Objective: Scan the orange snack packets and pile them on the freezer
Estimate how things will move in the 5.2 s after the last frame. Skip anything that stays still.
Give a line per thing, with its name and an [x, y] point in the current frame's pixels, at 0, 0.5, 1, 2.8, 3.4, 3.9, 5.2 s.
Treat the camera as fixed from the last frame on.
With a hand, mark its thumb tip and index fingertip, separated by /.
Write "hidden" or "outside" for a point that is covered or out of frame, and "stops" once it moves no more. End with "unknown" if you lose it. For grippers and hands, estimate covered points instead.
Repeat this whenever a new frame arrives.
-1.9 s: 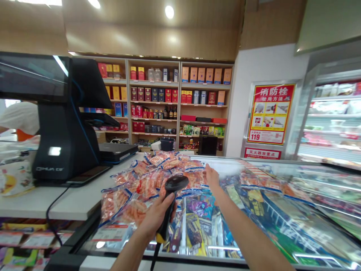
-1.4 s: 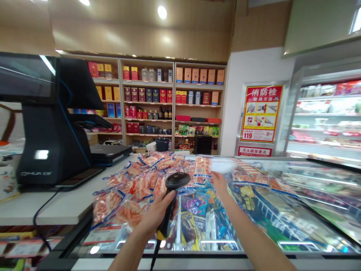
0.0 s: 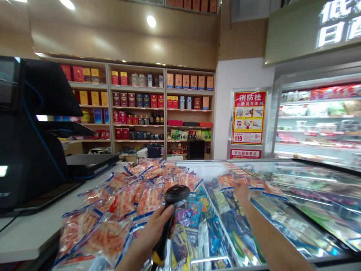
black and yellow barcode scanner: [170, 214] [161, 217] [164, 218] [190, 213] [172, 217] [177, 213] [230, 221]
orange snack packet with blue edges: [192, 181] [192, 181] [189, 184] hidden [280, 198] stops
orange snack packet with blue edges: hidden hidden hidden [195, 181] [195, 181] [192, 180] [261, 193]
left hand: [173, 206]/[176, 221] [163, 211]/[166, 224] [167, 209]/[171, 223] [193, 205]/[195, 218] [177, 208]/[179, 221] [180, 205]/[182, 219] [236, 212]/[235, 223]
right hand: [235, 184]/[235, 185] [203, 189]/[203, 189] [198, 191]/[196, 191] unknown

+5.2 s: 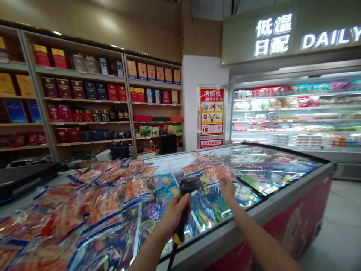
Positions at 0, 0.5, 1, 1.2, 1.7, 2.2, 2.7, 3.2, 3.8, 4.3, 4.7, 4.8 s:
black and yellow barcode scanner: [185, 202] [161, 207] [106, 226] [106, 227] [135, 212] [168, 204] [160, 208] [117, 222] [62, 250] [96, 239] [143, 218] [145, 217]
orange snack packet with blue edges: hidden [137, 187] [137, 187] [139, 189] [165, 184] [199, 176] [201, 176] [197, 181] stops
orange snack packet with blue edges: hidden hidden hidden hidden hidden [138, 192] [138, 192] [132, 195] [126, 199] [155, 184] [179, 178] [183, 177]
left hand: [189, 194]/[190, 203] [165, 197]/[167, 209] [112, 214]/[117, 225] [111, 214]/[116, 226] [139, 202]/[143, 213] [171, 194]/[173, 206] [164, 198]/[166, 209] [122, 211]/[127, 222] [71, 233]/[77, 244] [101, 230]/[108, 241] [147, 208]/[150, 220] [150, 207]/[153, 218]
right hand: [221, 179]/[221, 179] [203, 178]/[204, 175] [147, 190]/[146, 196] [149, 190]/[148, 192] [176, 185]/[176, 184] [206, 181]/[206, 180] [210, 181]/[211, 180] [179, 184]/[180, 182] [115, 212]/[119, 224] [164, 186]/[163, 186] [186, 181]/[184, 184] [189, 181]/[188, 182]

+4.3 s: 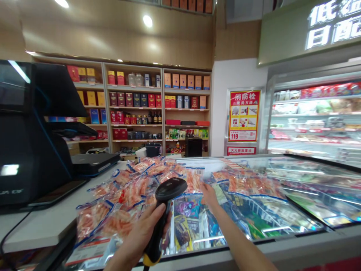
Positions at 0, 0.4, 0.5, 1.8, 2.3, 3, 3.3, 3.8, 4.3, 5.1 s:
black and yellow barcode scanner: [163, 211] [193, 205] [195, 205] [157, 210] [161, 213] [191, 216] [195, 214] [199, 211] [193, 211] [163, 215]
orange snack packet with blue edges: [194, 181] [215, 180] [218, 180] [225, 181] [225, 181] [225, 181] hidden hidden hidden hidden
orange snack packet with blue edges: hidden [179, 186] [179, 186] [179, 186] [187, 197] [214, 184] [219, 185] [220, 185] [225, 188] [224, 184]
left hand: [167, 205]/[169, 215] [196, 198]/[198, 209] [199, 198]/[200, 208] [162, 201]/[163, 211] [164, 204]/[167, 216] [196, 208]/[197, 220] [200, 207]/[201, 218] [203, 202]/[205, 213] [196, 201]/[198, 213] [167, 205]/[169, 217]
right hand: [201, 184]/[198, 185] [220, 184]/[218, 187] [223, 185]/[221, 186] [191, 186]/[192, 187] [197, 196]/[196, 197] [220, 192]/[217, 191] [221, 193]/[218, 192] [223, 195]/[221, 193] [233, 197]/[232, 198] [226, 189]/[228, 184]

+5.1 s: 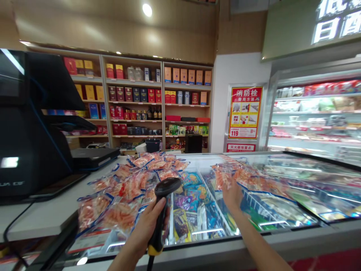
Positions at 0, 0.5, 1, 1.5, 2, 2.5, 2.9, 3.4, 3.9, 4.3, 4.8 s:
black and yellow barcode scanner: [162, 208] [135, 215] [147, 212] [179, 209] [194, 213] [198, 212] [192, 212] [169, 208] [136, 212] [82, 230] [105, 228]
orange snack packet with blue edges: [156, 195] [155, 196] [169, 196] [215, 175] [226, 174] [246, 185] [248, 185] [243, 189] stops
orange snack packet with blue edges: hidden hidden [134, 188] [134, 188] [134, 188] [134, 188] [134, 188] [134, 188] [134, 188] [132, 192] [160, 180]
left hand: [166, 198]/[168, 210] [142, 203]/[144, 213] [152, 201]/[154, 214] [184, 200]/[185, 214] [198, 205]/[198, 215] [202, 202]/[203, 213] [195, 202]/[196, 213] [173, 199]/[175, 210] [140, 202]/[144, 210] [89, 218]/[94, 228] [113, 215]/[117, 225]
right hand: [225, 184]/[227, 180] [161, 193]/[165, 198] [180, 190]/[178, 191] [222, 180]/[221, 179] [234, 180]/[233, 179] [254, 191]/[253, 191] [256, 191]/[255, 190] [223, 180]/[224, 174] [151, 190]/[150, 194] [140, 194]/[143, 196] [170, 182]/[170, 182]

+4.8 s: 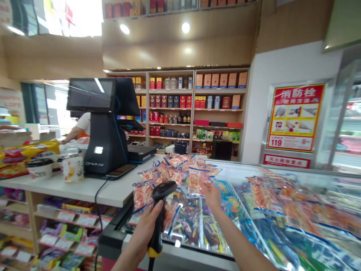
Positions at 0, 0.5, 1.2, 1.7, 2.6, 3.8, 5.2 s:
black and yellow barcode scanner: [159, 211] [213, 221] [238, 227] [225, 221] [151, 217] [113, 212] [187, 200]
orange snack packet with blue edges: [197, 181] [245, 196] [340, 227] [333, 224] [330, 226] stops
orange snack packet with blue edges: [169, 212] [169, 212] [169, 212] [169, 212] [167, 206] [195, 195] [220, 210]
orange snack packet with blue edges: [143, 195] [143, 195] [143, 195] [143, 195] [143, 195] [153, 183] [188, 199]
left hand: [164, 202]/[166, 211] [217, 215]/[217, 227] [243, 221]/[243, 235] [230, 216]/[229, 229] [154, 207]/[157, 216] [114, 206]/[122, 214] [192, 194]/[194, 201]

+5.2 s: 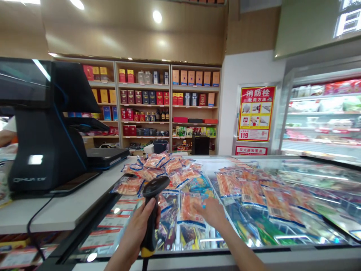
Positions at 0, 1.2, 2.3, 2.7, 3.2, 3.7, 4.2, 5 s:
black and yellow barcode scanner: [152, 208] [211, 214] [195, 206] [157, 205] [123, 215] [133, 212] [149, 208] [159, 214]
orange snack packet with blue edges: [192, 209] [278, 198] [286, 198] [305, 213] stops
orange snack packet with blue edges: hidden [171, 184] [171, 184] [168, 186] [165, 189] [186, 200] [190, 208] [201, 195]
left hand: [157, 199]/[160, 207] [216, 207]/[216, 218] [200, 201]/[201, 212] [163, 199]/[164, 207] [132, 207]/[133, 213] [138, 202]/[142, 213] [154, 198]/[156, 206] [163, 205]/[165, 215]
right hand: [195, 203]/[202, 207] [282, 196]/[288, 188] [279, 202]/[283, 192] [226, 192]/[227, 183] [169, 195]/[170, 181] [199, 187]/[199, 186] [196, 197]/[197, 193] [205, 186]/[207, 190]

